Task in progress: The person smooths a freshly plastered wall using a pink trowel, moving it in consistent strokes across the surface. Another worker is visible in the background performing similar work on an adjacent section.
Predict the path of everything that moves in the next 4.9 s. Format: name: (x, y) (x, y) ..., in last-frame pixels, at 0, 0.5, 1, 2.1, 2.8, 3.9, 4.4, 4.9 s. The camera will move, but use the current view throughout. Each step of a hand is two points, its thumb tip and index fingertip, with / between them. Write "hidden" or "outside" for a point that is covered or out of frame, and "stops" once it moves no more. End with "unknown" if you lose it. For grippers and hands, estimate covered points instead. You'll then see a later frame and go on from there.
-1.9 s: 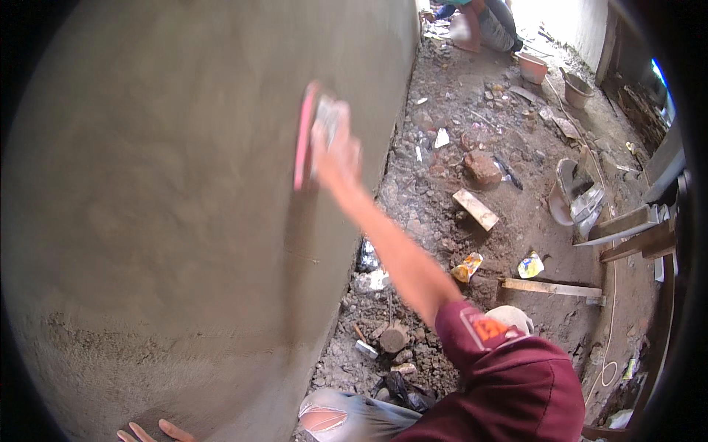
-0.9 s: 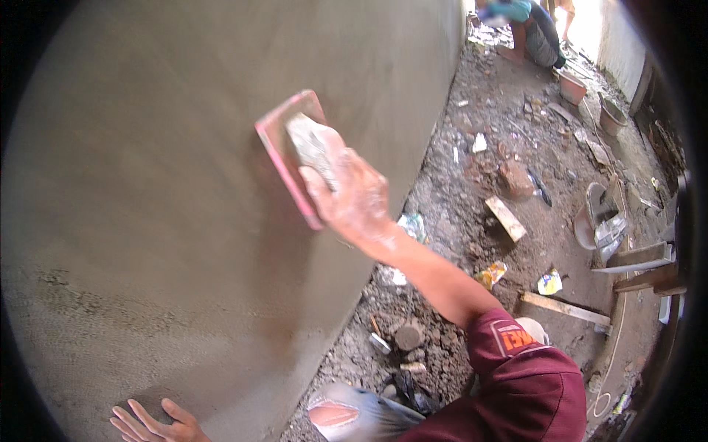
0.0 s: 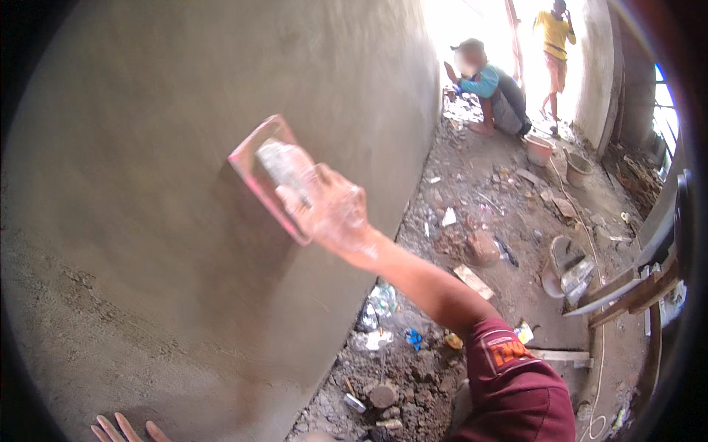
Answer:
pink plastering trowel: (279, 177) (274, 131) (322, 126) (373, 123) (385, 113) (428, 209) (415, 332) (400, 325)
left hand: (149, 420)/(114, 410) (149, 418)/(114, 408) (144, 418)/(110, 409) (145, 420)/(110, 411) (143, 419)/(108, 410) (194, 397)/(157, 381) (305, 305)/(316, 272) (311, 332)/(323, 302)
right hand: (279, 181)/(295, 126) (289, 123)/(311, 78) (320, 120)/(347, 81) (372, 112)/(393, 101) (381, 105)/(402, 96) (437, 204)/(444, 195) (429, 321)/(426, 315) (410, 319)/(408, 316)

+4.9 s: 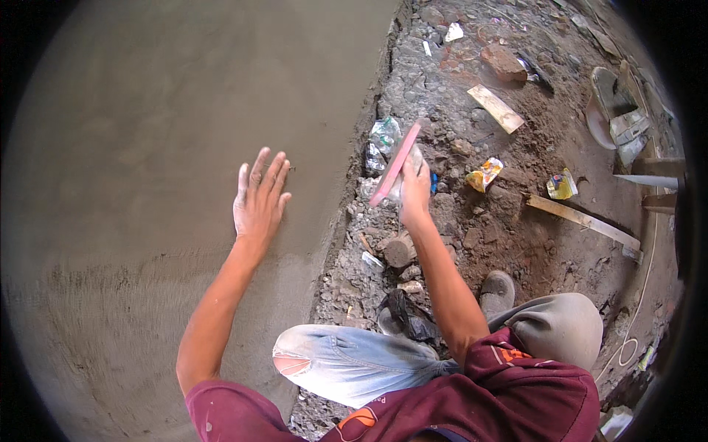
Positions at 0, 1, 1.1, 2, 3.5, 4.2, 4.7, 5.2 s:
pink plastering trowel: (398, 165) (295, 217) (296, 226) (351, 104) (326, 227) (296, 258) (297, 100) (313, 75)
left hand: (287, 198)/(286, 162) (128, 386)/(106, 386) (127, 386)/(106, 386) (129, 386)/(108, 386) (128, 393)/(108, 392) (127, 386)/(108, 386) stops
right hand: (406, 157)/(408, 152) (299, 201)/(324, 177) (294, 233)/(316, 207) (352, 96)/(376, 81) (328, 224)/(348, 203) (296, 264)/(308, 238) (300, 87)/(318, 64) (319, 58)/(331, 41)

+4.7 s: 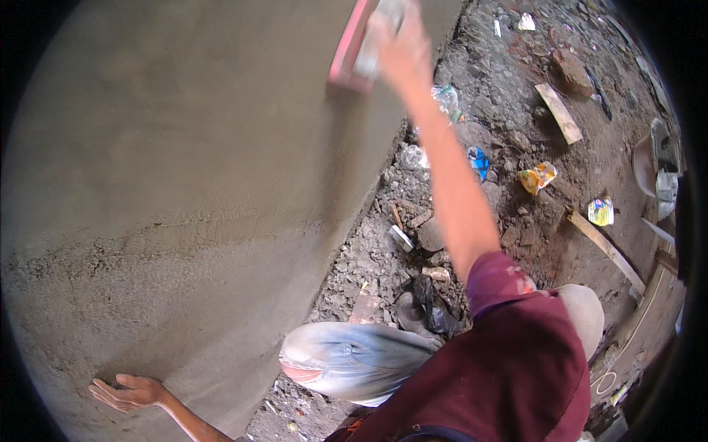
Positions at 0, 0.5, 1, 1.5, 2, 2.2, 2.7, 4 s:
pink plastering trowel: (361, 40) (390, 16) (371, 109) (332, 231) (337, 142) (328, 233) (293, 170) (243, 211)
right hand: (371, 25)/(394, 6) outside (380, 108)/(406, 78) (339, 226)/(354, 193) (344, 137)/(364, 102) (331, 239)/(349, 200) (298, 171)/(318, 120) (249, 234)/(234, 189)

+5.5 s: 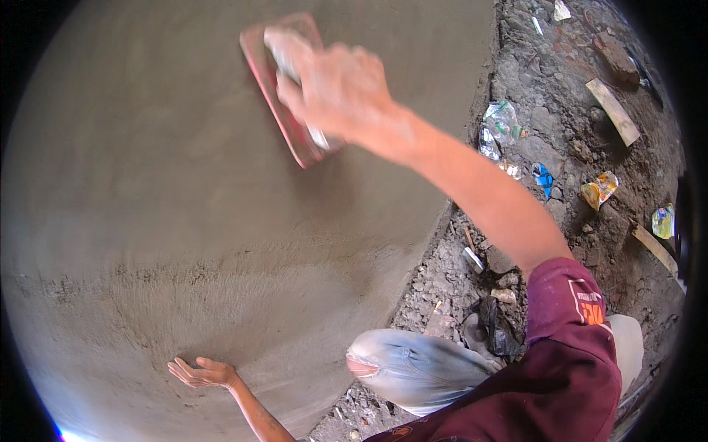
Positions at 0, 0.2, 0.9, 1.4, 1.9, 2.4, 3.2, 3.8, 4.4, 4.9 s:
pink plastering trowel: (290, 86) (327, 25) (297, 149) (338, 52) (323, 104) (377, 87) (406, 22) (412, 13) (425, 49) (372, 223)
left hand: (197, 360)/(174, 358) (193, 357)/(170, 357) (196, 363)/(173, 363) (192, 356)/(171, 355) (194, 352)/(170, 351) (171, 351)/(148, 348) (169, 358)/(148, 355) stops
right hand: (289, 63)/(296, 43) (303, 6)/(307, 9) (300, 153)/(283, 112) (333, 12)/outside (320, 89)/(315, 43) (371, 70)/(381, 35) outside outside (424, 22)/(430, 7) (367, 226)/(371, 189)

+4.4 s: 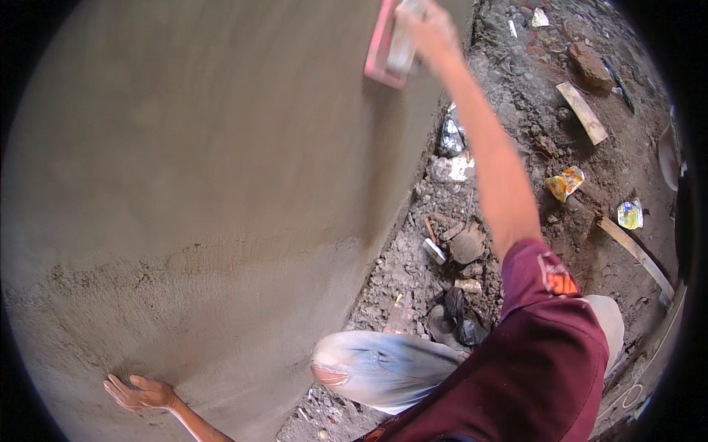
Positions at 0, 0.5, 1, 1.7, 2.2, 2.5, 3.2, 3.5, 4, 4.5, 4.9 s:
pink plastering trowel: (394, 40) (333, 217) (424, 60) (439, 141) (425, 179) (460, 126) outside (297, 59) (310, 1) (250, 105) (179, 49)
left hand: (129, 378)/(108, 376) (128, 375)/(108, 372) (130, 379)/(109, 377) (249, 267)/(220, 239) (278, 57)/(253, 6) (302, 159)/(262, 94) (351, 351)/(327, 333) (349, 344)/(324, 325) (163, 350)/(132, 356) (171, 338)/(136, 340) (171, 332)/(136, 332)
right hand: (397, 14)/(405, 0) (327, 219)/(331, 180) (426, 46)/(433, 33) (457, 138)/(446, 120) (434, 168)/(433, 155) (464, 117)/(470, 97) outside (299, 56)/outside (303, 9)/outside (263, 105)/(268, 36) (178, 54)/outside

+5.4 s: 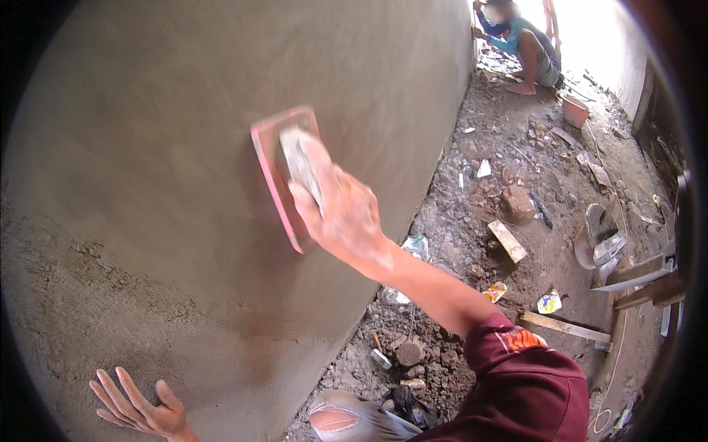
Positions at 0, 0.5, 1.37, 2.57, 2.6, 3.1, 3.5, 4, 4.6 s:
pink plastering trowel: (292, 175) (312, 91) (318, 49) (368, 225) (383, 236) (374, 332) (373, 337) (334, 242) (211, 177)
right hand: (296, 169)/(313, 113) (311, 85)/(333, 38) outside (378, 196)/(365, 172) (401, 216)/(384, 201) (378, 322)/(370, 325) (378, 327)/(367, 327) (334, 241)/(350, 206) (219, 199)/(232, 132)

